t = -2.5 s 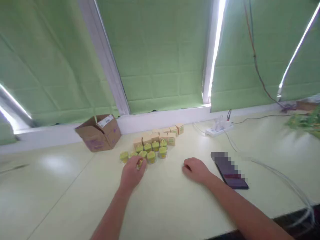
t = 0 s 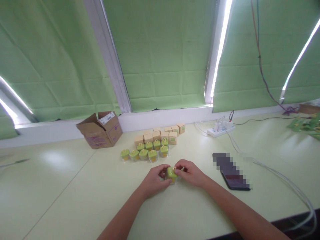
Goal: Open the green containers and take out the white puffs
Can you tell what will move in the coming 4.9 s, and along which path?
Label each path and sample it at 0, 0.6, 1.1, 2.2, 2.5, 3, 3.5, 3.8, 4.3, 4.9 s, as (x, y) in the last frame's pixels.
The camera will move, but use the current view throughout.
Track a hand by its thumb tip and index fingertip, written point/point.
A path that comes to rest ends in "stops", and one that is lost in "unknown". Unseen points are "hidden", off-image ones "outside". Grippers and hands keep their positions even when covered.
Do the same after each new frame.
green container lid: (171, 172) (173, 172) (179, 164) (184, 168) (185, 169) (183, 168) (183, 167) (181, 169) (177, 174) (176, 177)
clear plastic container base: (171, 179) (171, 180) (170, 177) (159, 168) stops
pinkish white puff: hidden hidden hidden (184, 173) (185, 173) (184, 172) (184, 170) (183, 171) (179, 175) (178, 179)
small yellow ring handle: (174, 169) (176, 168) (182, 160) (185, 162) (186, 162) hidden hidden hidden hidden hidden
left hand: (171, 180)/(173, 171) (172, 181)/(175, 172) (172, 182)/(173, 170) (156, 172)/(157, 160) (155, 167)/(155, 163) (168, 185)/(167, 188) (168, 184)/(168, 188) (169, 182)/(173, 177) (174, 181)/(176, 170) (175, 182)/(176, 179)
right hand: (176, 171)/(175, 171) (177, 169)/(175, 171) (182, 160)/(182, 164) (186, 160)/(185, 164) (189, 156)/(193, 165) (184, 176)/(184, 165) (185, 174)/(180, 164) (182, 175)/(179, 167) (178, 180)/(175, 173) (177, 187)/(174, 175)

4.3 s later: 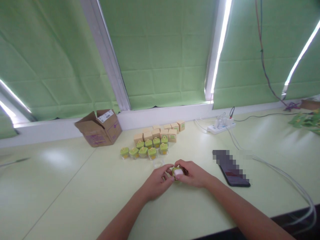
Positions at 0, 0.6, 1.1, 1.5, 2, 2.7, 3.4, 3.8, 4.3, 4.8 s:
green container lid: (177, 171) (175, 174) (174, 176) (173, 176) hidden hidden (171, 174) (171, 174) (172, 172) (169, 169)
pinkish white puff: (178, 173) (177, 176) (176, 175) (175, 176) (174, 177) (174, 177) (175, 172) (176, 173) (179, 165) (184, 159)
left hand: (174, 178)/(175, 168) (174, 179)/(176, 176) (173, 176)/(176, 174) (174, 175)/(173, 175) (168, 178)/(171, 182) (168, 177)/(171, 184) (175, 181)/(177, 172) (174, 182)/(175, 174) (172, 178)/(173, 169) (169, 175)/(169, 166)
right hand: (178, 177)/(175, 170) (177, 184)/(174, 172) (175, 185)/(168, 172) (174, 184)/(169, 174) (173, 183)/(173, 178) (173, 181)/(174, 177) (173, 179)/(172, 170) (173, 180)/(173, 171) (178, 169)/(177, 162) (182, 163)/(180, 156)

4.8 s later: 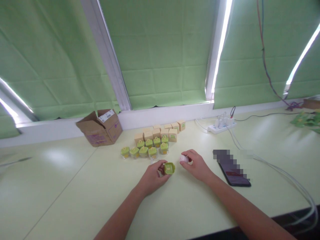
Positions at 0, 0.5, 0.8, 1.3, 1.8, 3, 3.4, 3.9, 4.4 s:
green container lid: (170, 169) (170, 169) (170, 169) (172, 171) (172, 173) stops
left hand: (169, 174)/(170, 165) (169, 174)/(169, 164) (169, 176)/(170, 165) (170, 177)/(171, 166) (172, 181)/(173, 169) (173, 180)/(174, 167) (173, 181)/(175, 167) (173, 183)/(176, 170) (171, 183)/(175, 172)
right hand: (183, 162)/(181, 155) (184, 166)/(180, 159) (182, 171)/(179, 159) (179, 171)/(176, 168) (175, 174)/(176, 172) (175, 173)/(177, 173) (175, 173)/(178, 175) (175, 175)/(178, 176) (176, 176)/(176, 177)

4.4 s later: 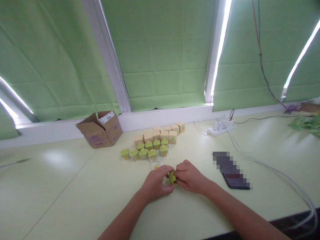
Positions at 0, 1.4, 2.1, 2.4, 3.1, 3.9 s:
green container lid: (172, 178) (170, 169) (168, 166) stops
left hand: (171, 186)/(175, 175) (171, 174)/(168, 166) (167, 173)/(167, 164) (163, 168)/(162, 171) (138, 157)/(136, 151) (137, 158)/(130, 151)
right hand: (176, 179)/(176, 180) (191, 159)/(190, 162) (192, 163)/(190, 162) (191, 160)/(191, 164) (191, 161)/(193, 167) (191, 161)/(193, 167)

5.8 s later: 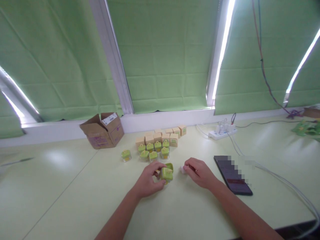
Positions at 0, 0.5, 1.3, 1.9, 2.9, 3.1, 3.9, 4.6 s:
green container lid: (167, 173) (172, 181) (172, 182) (171, 182) (170, 181) (170, 183) (177, 172) (184, 184)
clear plastic container base: (166, 180) (169, 187) (169, 189) (169, 189) (169, 188) (169, 189) (159, 180) (160, 179)
white puff: hidden hidden hidden hidden hidden hidden (174, 174) (182, 191)
left hand: (162, 182)/(167, 169) (169, 190)/(174, 177) (169, 191)/(173, 177) (168, 191)/(173, 178) (168, 190)/(171, 179) (168, 193)/(172, 179) (160, 185)/(164, 173) (156, 185)/(159, 173)
right hand: (186, 167)/(186, 170) (178, 181)/(178, 183) (178, 181)/(176, 183) (177, 181)/(175, 183) (177, 181)/(174, 182) (177, 182)/(174, 182) (184, 171)/(181, 171) (184, 178)/(189, 185)

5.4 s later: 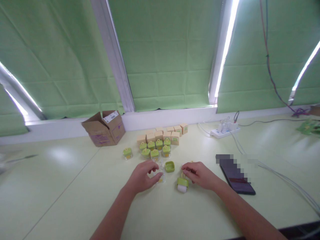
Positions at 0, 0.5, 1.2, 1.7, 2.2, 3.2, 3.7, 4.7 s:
green container lid: (183, 183) (182, 182) (182, 180) (180, 180) (178, 180) (175, 180) stops
white puff: (182, 189) (182, 188) (182, 187) (182, 186) (181, 186) (179, 182) (179, 182) (180, 177)
left hand: (159, 173)/(157, 173) (169, 185)/(167, 189) (173, 190)/(171, 193) (176, 189)/(180, 176) (175, 190)/(182, 178) (175, 184)/(177, 181) (173, 185)/(176, 184) (176, 188)/(180, 173)
right hand: (185, 172)/(182, 174) (185, 183)/(189, 182) (184, 184)/(185, 182) (182, 179)/(184, 184) (182, 179)/(182, 182) (177, 193)/(174, 180) (178, 190)/(175, 181) (179, 182)/(175, 174)

